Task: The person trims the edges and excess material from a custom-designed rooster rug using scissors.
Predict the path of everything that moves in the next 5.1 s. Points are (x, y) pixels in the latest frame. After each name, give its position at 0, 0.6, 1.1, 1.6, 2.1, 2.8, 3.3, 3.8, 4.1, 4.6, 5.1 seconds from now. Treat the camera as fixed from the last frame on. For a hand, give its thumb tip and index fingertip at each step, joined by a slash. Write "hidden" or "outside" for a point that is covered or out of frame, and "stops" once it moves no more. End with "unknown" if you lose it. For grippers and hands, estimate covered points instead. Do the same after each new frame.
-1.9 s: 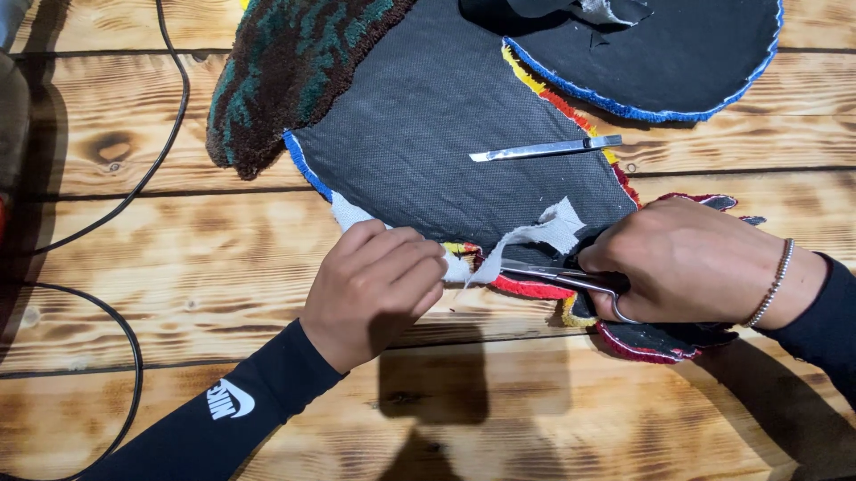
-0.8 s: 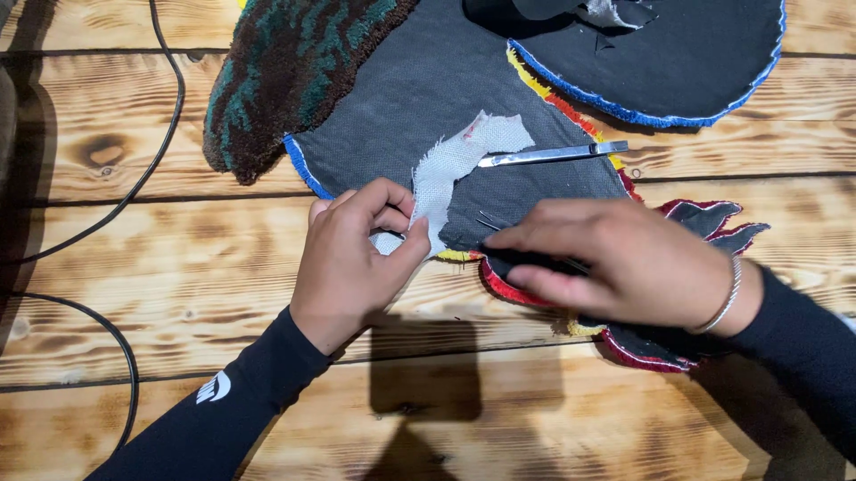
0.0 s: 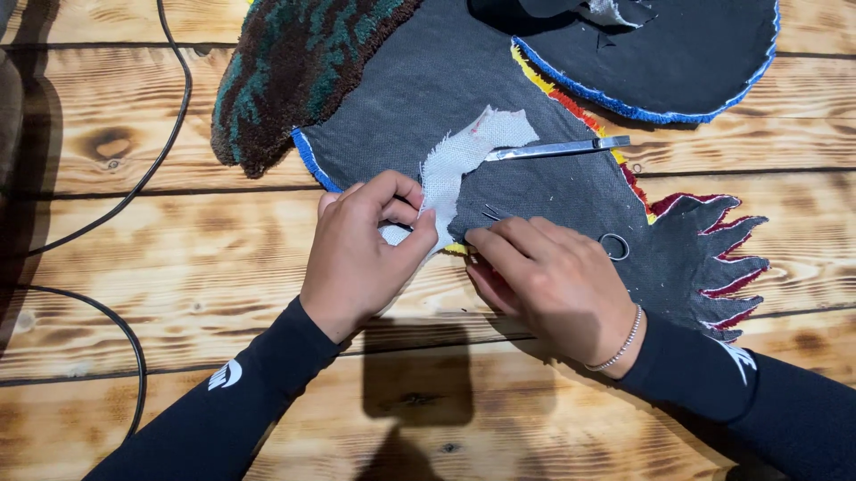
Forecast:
silver ring-handled scissors: (500, 216) (500, 216) (500, 216) (500, 216) (500, 216) (500, 216) (500, 216) (500, 216) (500, 216) (500, 216) (580, 248)
yellow yarn scraps: hidden (467, 205) (467, 205) (467, 205) (467, 205) (467, 205) (467, 205) (467, 208) (474, 194) (476, 160) (476, 160)
left hand: (434, 219)/(419, 210) (429, 220)/(416, 211) (430, 218)/(418, 207) (431, 218)/(417, 205) (428, 217)/(417, 203) (428, 217)/(416, 204) (430, 215)/(419, 189) (450, 253)/(442, 183) (445, 242)/(439, 181) (439, 232)/(433, 178) (450, 263)/(421, 183)
right hand: (473, 275)/(476, 243) (489, 225)/(481, 184) (469, 251)/(473, 240) (485, 238)/(490, 228) (465, 270)/(458, 250) (461, 271)/(462, 243) (475, 270)/(485, 250) (482, 224)/(491, 205) (481, 198)/(486, 186) (602, 232)/(598, 211) (608, 277)/(604, 240)

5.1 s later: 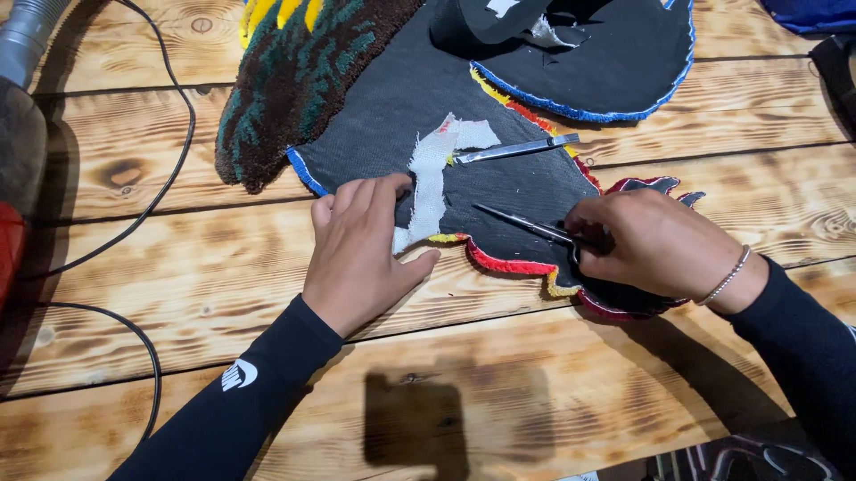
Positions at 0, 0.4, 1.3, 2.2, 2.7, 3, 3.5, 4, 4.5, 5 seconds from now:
silver ring-handled scissors: (548, 232) (544, 256) (513, 240) (520, 240) (519, 239) (518, 236) (506, 221) stops
left hand: (436, 255)/(406, 183) (430, 233)/(423, 232) (427, 225)/(419, 228) (425, 226)/(410, 230) (432, 223)/(423, 225) (435, 224)/(426, 219) stops
right hand: (576, 259)/(570, 227) (576, 280)/(577, 251) (551, 265)/(545, 250) (564, 263)/(559, 246) (559, 259)/(551, 238) (558, 254)/(550, 237) (555, 234)/(559, 213) (554, 236)/(560, 212) (553, 247)/(561, 222) (555, 233)/(556, 216)

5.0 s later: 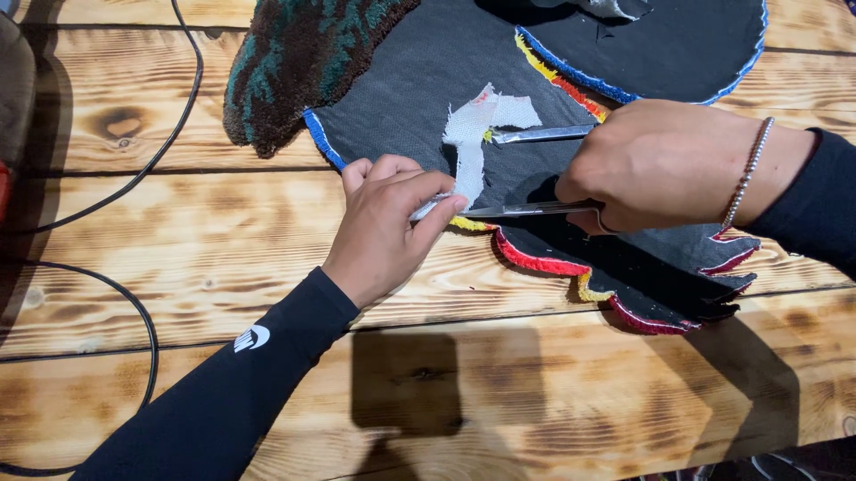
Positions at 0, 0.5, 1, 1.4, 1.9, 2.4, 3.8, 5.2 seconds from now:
silver ring-handled scissors: (539, 208) (539, 210) (535, 207) (535, 210) (534, 204) (531, 216) (526, 221) (516, 222)
left hand: (465, 207)/(455, 205) (466, 205)/(456, 197) (465, 202)/(457, 195) (466, 200)/(459, 191) (462, 195)/(455, 188) (437, 202)/(432, 199) (436, 194)/(430, 185) (431, 195)/(426, 190)
right hand: (587, 227)/(589, 209) (581, 237)/(593, 215) (589, 222)/(586, 209) (581, 238)/(587, 211) (583, 219)/(595, 204) (577, 242)/(589, 221) (559, 259)/(571, 227) (539, 255)/(556, 233)

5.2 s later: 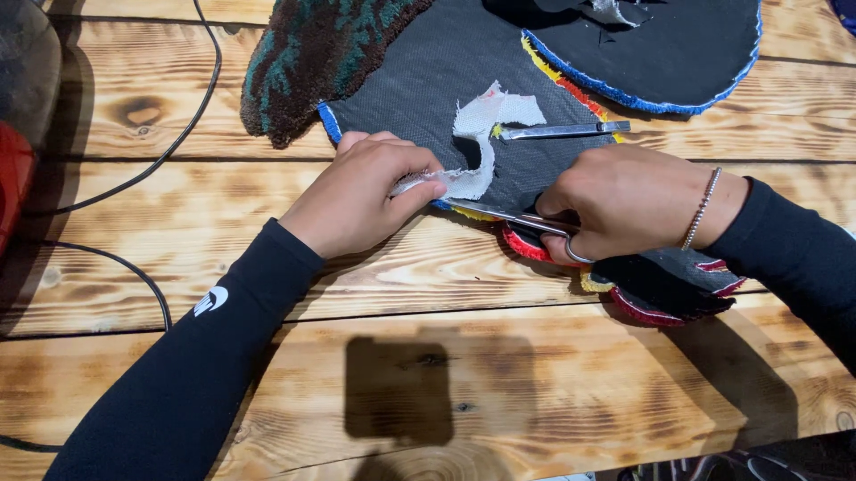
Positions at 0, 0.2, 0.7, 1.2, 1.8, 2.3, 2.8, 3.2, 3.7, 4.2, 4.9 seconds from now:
silver ring-handled scissors: (524, 220) (524, 219) (523, 219) (516, 216) (515, 217) (514, 211) stops
left hand: (444, 192)/(438, 187) (446, 191)/(437, 186) (442, 187)/(436, 181) (443, 181)/(438, 175) (443, 180)/(439, 172) (442, 178)/(439, 173) (426, 189)/(424, 183) (427, 189)/(423, 186) (429, 186)/(423, 183) (429, 186)/(425, 179) (430, 180)/(430, 170)
right hand: (547, 253)/(563, 232) (548, 245)/(555, 228) (545, 258)/(560, 237) (536, 245)/(547, 233) (537, 250)/(556, 238) (533, 243)/(547, 229) (533, 245)/(544, 232) (531, 241)/(547, 229) (533, 248)/(556, 235) (534, 236)/(545, 214) (532, 241)/(547, 229)

